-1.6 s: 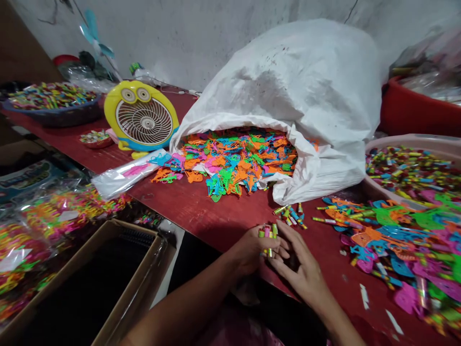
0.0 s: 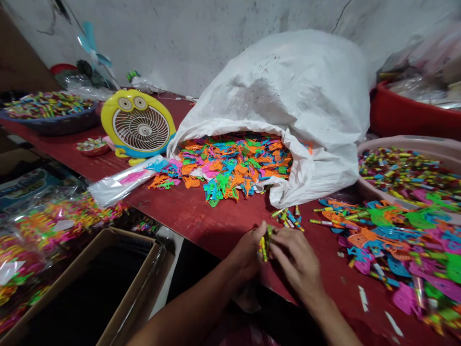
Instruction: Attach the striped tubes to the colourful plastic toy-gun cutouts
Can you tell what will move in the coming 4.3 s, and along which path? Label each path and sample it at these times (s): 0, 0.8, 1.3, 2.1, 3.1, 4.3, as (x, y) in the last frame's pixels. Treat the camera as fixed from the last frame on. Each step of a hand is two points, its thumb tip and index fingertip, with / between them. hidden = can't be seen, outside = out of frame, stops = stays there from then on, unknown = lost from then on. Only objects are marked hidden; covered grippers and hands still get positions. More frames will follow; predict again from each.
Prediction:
bunch of striped tubes: (266, 244) (266, 235) (266, 229) (255, 221) (242, 218) (262, 225)
small cluster of striped tubes: (289, 218) (289, 218) (289, 218) (283, 220) (267, 217) (292, 208)
left hand: (271, 224)/(277, 235) (280, 236)/(276, 234) (285, 227)/(277, 231) (266, 227)/(263, 224) (258, 220)/(251, 218) (279, 228)/(271, 223)
right hand: (276, 245)/(271, 240) (285, 240)/(286, 219) (297, 233)/(295, 233) (286, 229)/(290, 230) (269, 222)/(267, 225) (300, 212)/(294, 210)

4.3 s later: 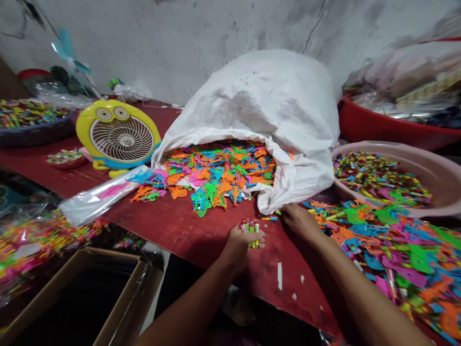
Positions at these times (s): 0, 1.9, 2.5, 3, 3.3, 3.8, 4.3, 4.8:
bunch of striped tubes: (250, 233) (250, 234) (248, 239) (241, 254) (221, 235) (214, 225) (231, 227) (247, 230)
blue and orange toy-gun cutouts: hidden hidden hidden hidden (234, 196) (230, 199) (256, 229) (268, 229)
left hand: (265, 235)/(258, 229) (263, 229)/(255, 224) (262, 243)/(260, 233) (252, 260)/(257, 240) (236, 239)/(237, 226) (225, 227)/(219, 212) (246, 229)/(235, 216) (264, 236)/(253, 220)

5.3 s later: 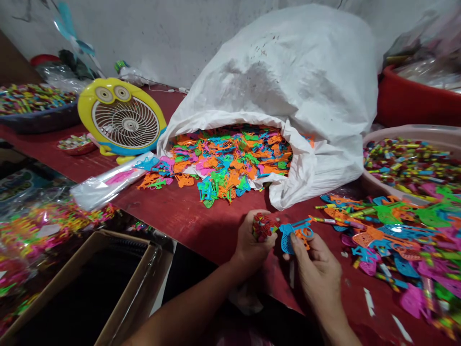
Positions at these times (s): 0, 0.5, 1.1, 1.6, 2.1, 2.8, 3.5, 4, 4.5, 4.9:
bunch of striped tubes: (263, 228) (273, 237) (246, 226) (241, 222) (247, 218) (259, 223) (262, 227) (261, 226) (262, 228) (265, 233)
blue and green toy-gun cutouts: hidden hidden (246, 186) (245, 185) (272, 223) (298, 233) (294, 250) (299, 245) stops
left hand: (278, 236)/(269, 217) (277, 250)/(278, 227) (265, 230)/(254, 222) (257, 225)/(245, 216) (267, 225)/(252, 213) (278, 231)/(268, 220) (280, 239)/(271, 219) (281, 237)/(272, 224) (283, 239)/(271, 226) (280, 242)/(274, 227)
right hand: (292, 237)/(289, 236) (294, 236)/(290, 241) (401, 203)/(410, 201) (253, 188)/(246, 182) (278, 228)/(270, 223) (297, 242)/(297, 239) (288, 256)/(291, 244) (301, 235)/(300, 234) (299, 238)/(299, 239) (301, 238)/(298, 240)

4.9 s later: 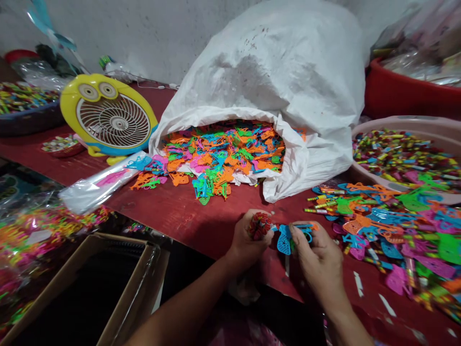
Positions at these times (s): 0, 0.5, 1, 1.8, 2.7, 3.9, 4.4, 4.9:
bunch of striped tubes: (260, 226) (258, 223) (242, 213) (234, 211) (257, 222) (262, 235) (258, 227) (237, 209)
orange toy-gun cutout: hidden hidden hidden (264, 202) (294, 229) (288, 233) (308, 228) hidden
left hand: (274, 234)/(269, 220) (272, 228)/(265, 222) (254, 221)/(249, 208) (249, 214)/(241, 209) (276, 231)/(265, 223) (267, 247)/(271, 233) (275, 234)/(264, 231) (253, 212)/(245, 210)
right hand: (294, 228)/(292, 231) (301, 218)/(300, 225) (316, 172)/(313, 166) (265, 203)/(266, 196) (294, 220)/(295, 222) (290, 222)/(290, 225) (314, 211)/(310, 216) (340, 171)/(337, 160)

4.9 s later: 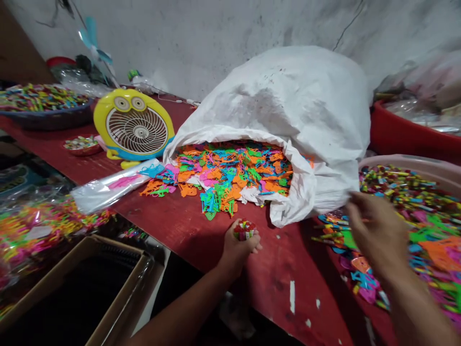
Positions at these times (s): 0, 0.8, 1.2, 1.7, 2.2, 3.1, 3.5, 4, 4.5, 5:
bunch of striped tubes: (245, 230) (241, 228) (244, 230) (253, 236) (256, 239) (268, 250) (270, 252) (269, 253) (252, 236) (248, 233)
orange toy-gun cutout: hidden (270, 200) (264, 224) (280, 243) (279, 255) (303, 256) (305, 259) (296, 252) hidden hidden
left hand: (261, 235)/(253, 231) (260, 231)/(254, 228) (262, 234)/(252, 231) (271, 245)/(261, 239) (274, 248)/(264, 245) (292, 263)/(282, 256) (292, 268)/(282, 261) (287, 269)/(276, 259) (269, 242)/(264, 241) (263, 235)/(258, 234)
right hand: (351, 204)/(347, 192) (279, 212)/(277, 208) (278, 239)/(278, 230) (279, 246)/(276, 244) (287, 268)/(275, 244) (301, 260)/(299, 261) (302, 264)/(300, 276) (297, 253)/(298, 265) (323, 216)/(318, 205) (268, 220)/(262, 212)

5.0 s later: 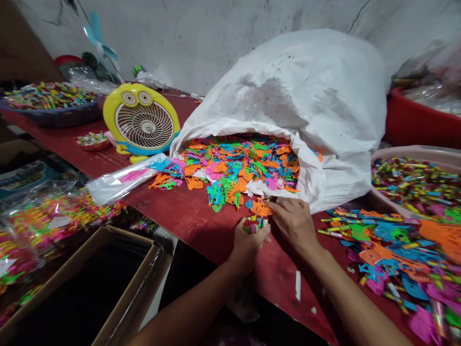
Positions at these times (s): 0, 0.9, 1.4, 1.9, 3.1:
bunch of striped tubes: (254, 225) (267, 234) (257, 228) (260, 229) (273, 242)
orange toy-gun cutout: (261, 208) (273, 225) (275, 223) (285, 250) (304, 250)
left hand: (270, 227)/(264, 226) (282, 241)/(274, 236) (275, 230)/(266, 230) (279, 235)/(269, 234) (291, 251)/(283, 248)
right hand: (274, 212)/(268, 205) (282, 239)/(286, 222) (283, 234)/(275, 224) (298, 268)/(283, 233) (305, 256)/(301, 259)

